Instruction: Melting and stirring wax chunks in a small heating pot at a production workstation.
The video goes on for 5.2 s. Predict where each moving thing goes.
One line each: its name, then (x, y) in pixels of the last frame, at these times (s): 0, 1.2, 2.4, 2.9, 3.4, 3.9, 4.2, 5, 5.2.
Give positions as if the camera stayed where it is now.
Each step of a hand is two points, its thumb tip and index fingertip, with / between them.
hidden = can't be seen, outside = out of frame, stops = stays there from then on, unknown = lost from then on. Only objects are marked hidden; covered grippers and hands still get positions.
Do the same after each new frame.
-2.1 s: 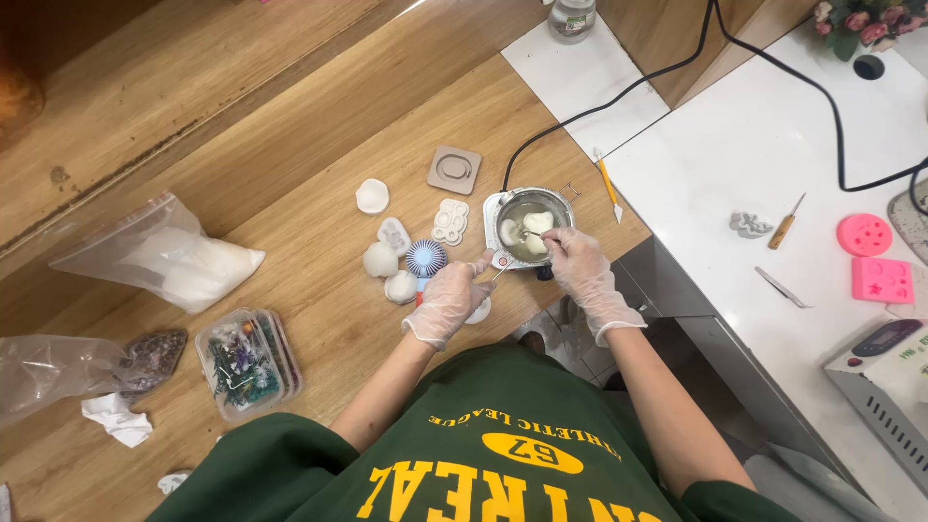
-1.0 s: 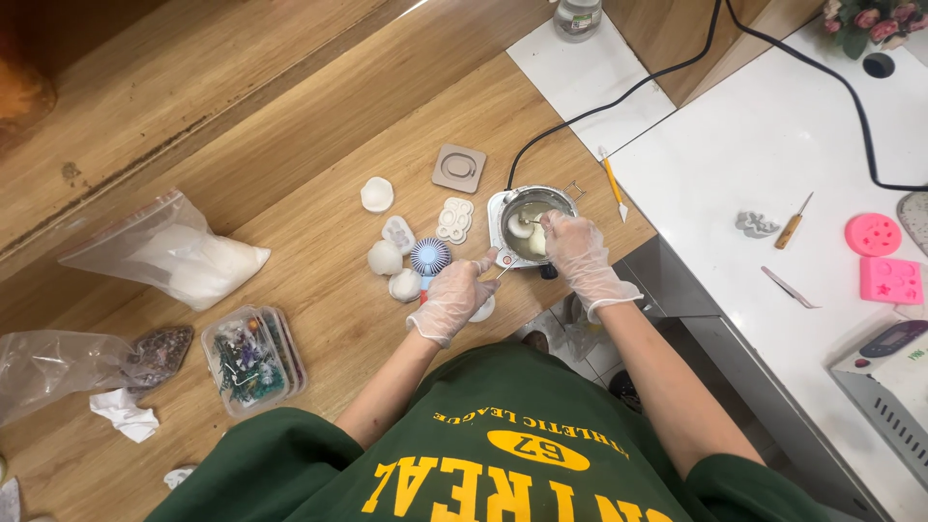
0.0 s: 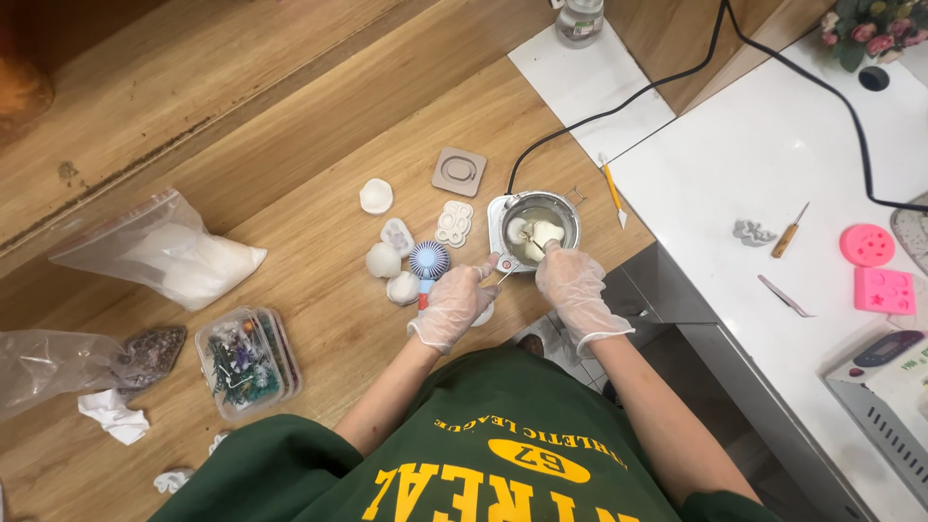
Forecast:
thin metal stirring spoon: (535, 244) (546, 255) (553, 257) (555, 236) (570, 231) (550, 238) (547, 241) (547, 241) (554, 237)
right hand: (550, 255)/(554, 253) (557, 265)/(560, 269) (563, 254)/(573, 258) (567, 238)/(572, 244) (587, 243)/(585, 241) (561, 256)/(566, 250) (559, 265)/(560, 256) (559, 264)/(555, 248) (567, 256)/(562, 244)

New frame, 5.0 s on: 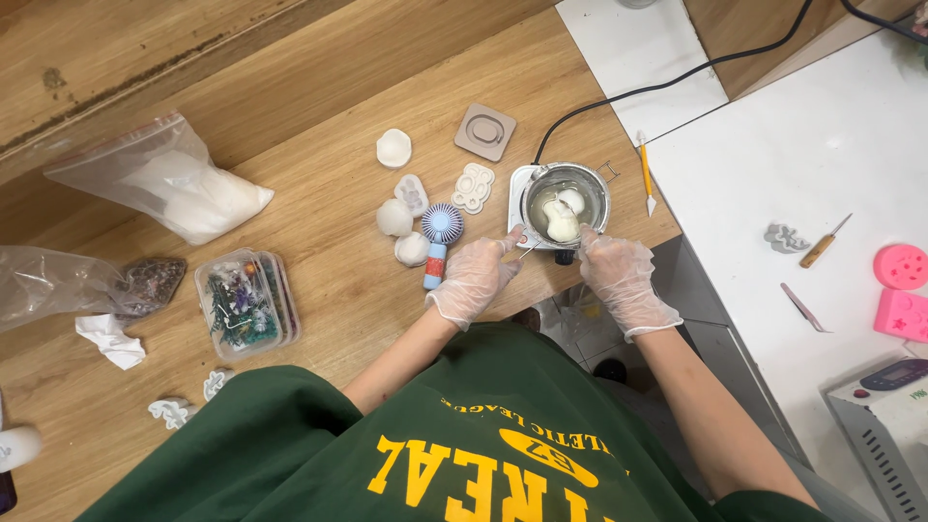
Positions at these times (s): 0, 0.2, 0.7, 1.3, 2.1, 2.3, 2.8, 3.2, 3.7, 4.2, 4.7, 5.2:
thin metal stirring spoon: (577, 222) (586, 219) (581, 218) (598, 215) (598, 208) (597, 205) (591, 199) (588, 201) (586, 204) (582, 207) (583, 205) (590, 201)
right hand: (586, 248)/(585, 230) (597, 241)/(593, 228) (590, 243)/(589, 227) (617, 231)/(608, 216) (619, 212)/(627, 219) (612, 208)/(637, 226) (610, 216)/(605, 208) (609, 210)/(602, 207) (608, 215)/(602, 210) (604, 216)/(596, 213) (603, 213)/(595, 212) (611, 209)/(606, 205)

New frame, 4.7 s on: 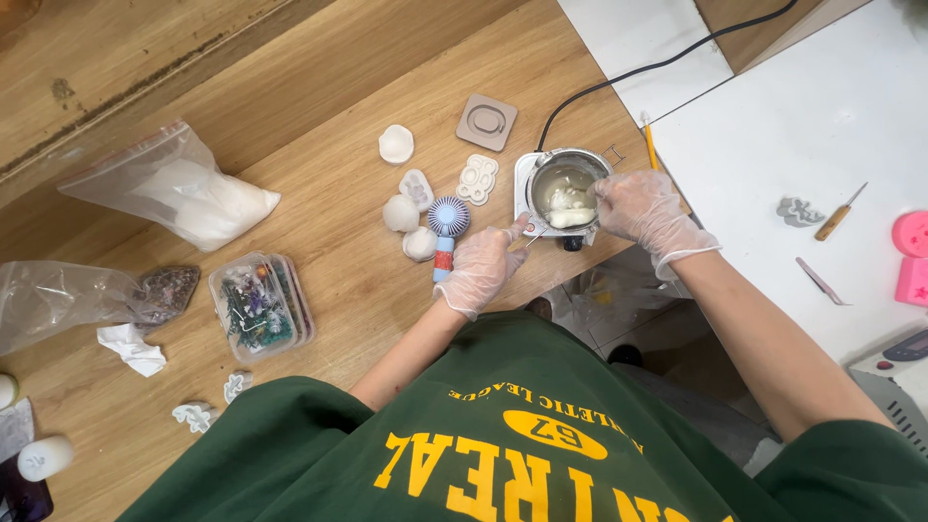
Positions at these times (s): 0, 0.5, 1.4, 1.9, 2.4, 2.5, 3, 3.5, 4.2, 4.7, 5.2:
thin metal stirring spoon: (584, 190) (591, 186) (591, 187) (603, 188) (593, 187) (598, 183) (591, 175) (593, 176) stops
large white wax chunk: (570, 216) (566, 206) (564, 213) (567, 204) (566, 204) (565, 203) (566, 194) (564, 195) (565, 206) (566, 198) (566, 199)
right hand: (605, 198)/(597, 198) (612, 193)/(608, 189) (607, 197)/(604, 192) (618, 191)/(627, 197) (607, 191)/(610, 191) (614, 186)/(609, 185) (606, 183)/(603, 177) (608, 185)/(606, 181) (610, 193)/(608, 192) (622, 188)/(620, 183) (614, 192)/(614, 189)

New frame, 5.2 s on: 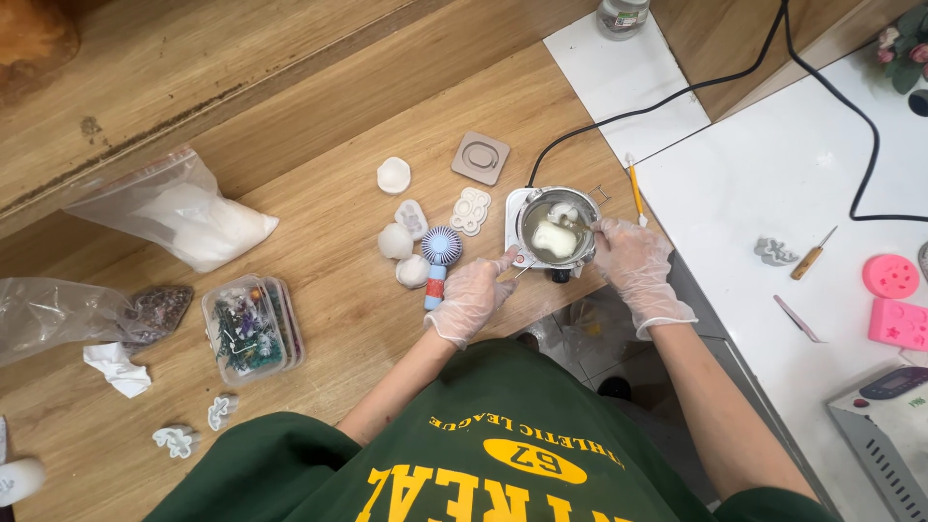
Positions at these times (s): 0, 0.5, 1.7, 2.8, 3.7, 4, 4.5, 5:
thin metal stirring spoon: (581, 225) (580, 227) (574, 233) (571, 228) (574, 230) (571, 237) (562, 233) (555, 223)
right hand: (598, 234)/(598, 232) (599, 234)/(599, 231) (591, 247)/(593, 243) (589, 241)/(586, 239) (589, 241)/(591, 239) (587, 246)/(589, 245) (577, 236)/(576, 236) (573, 225)/(569, 223)

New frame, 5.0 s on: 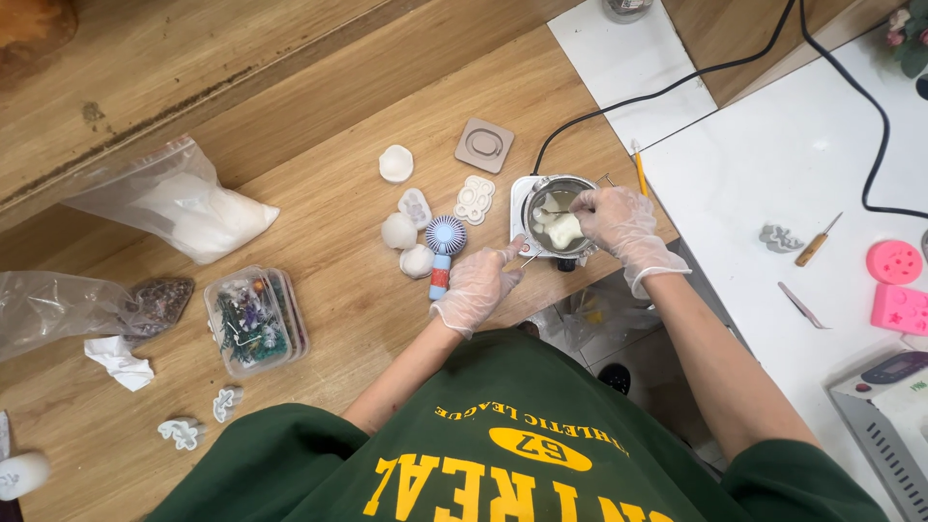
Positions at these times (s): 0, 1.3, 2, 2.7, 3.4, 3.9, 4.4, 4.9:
thin metal stirring spoon: (560, 212) (578, 209) (578, 208) (578, 208) (576, 236) (579, 232) (585, 214) (574, 217)
right hand: (578, 214)/(574, 212) (596, 213)/(591, 209) (593, 212)/(589, 209) (590, 209)/(591, 210) (591, 252)/(590, 249) (593, 239)/(591, 238) (600, 223)/(599, 222) (591, 224)/(587, 221)

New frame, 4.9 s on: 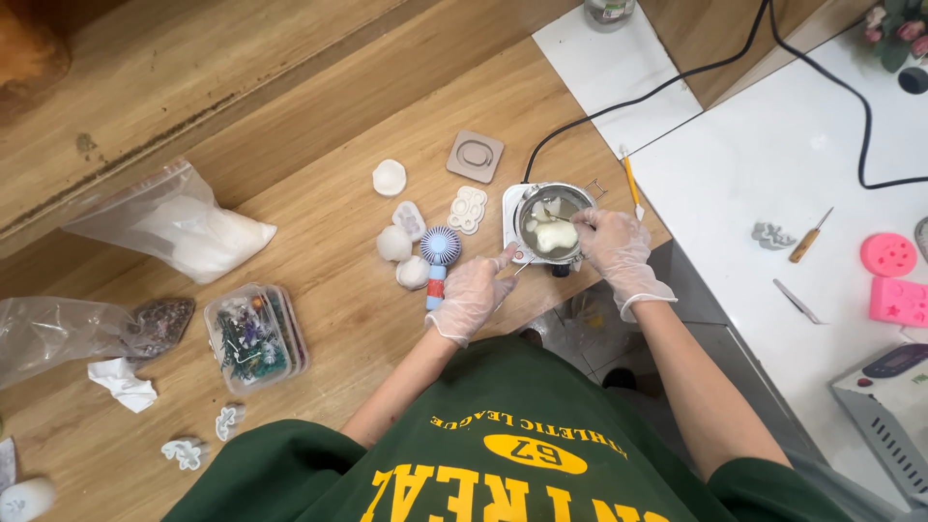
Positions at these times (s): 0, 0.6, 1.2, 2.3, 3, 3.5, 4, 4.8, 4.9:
thin metal stirring spoon: (563, 219) (565, 223) (565, 214) (573, 220) (577, 209) (579, 210) (580, 216) (576, 219) (573, 223)
right hand: (579, 225)/(575, 222) (582, 232)/(579, 228) (577, 223)/(578, 227) (589, 230)/(582, 225) (594, 217)/(591, 216) (595, 210)/(593, 212) (596, 221)/(592, 222) (593, 226)/(582, 220) (590, 229)/(581, 222)

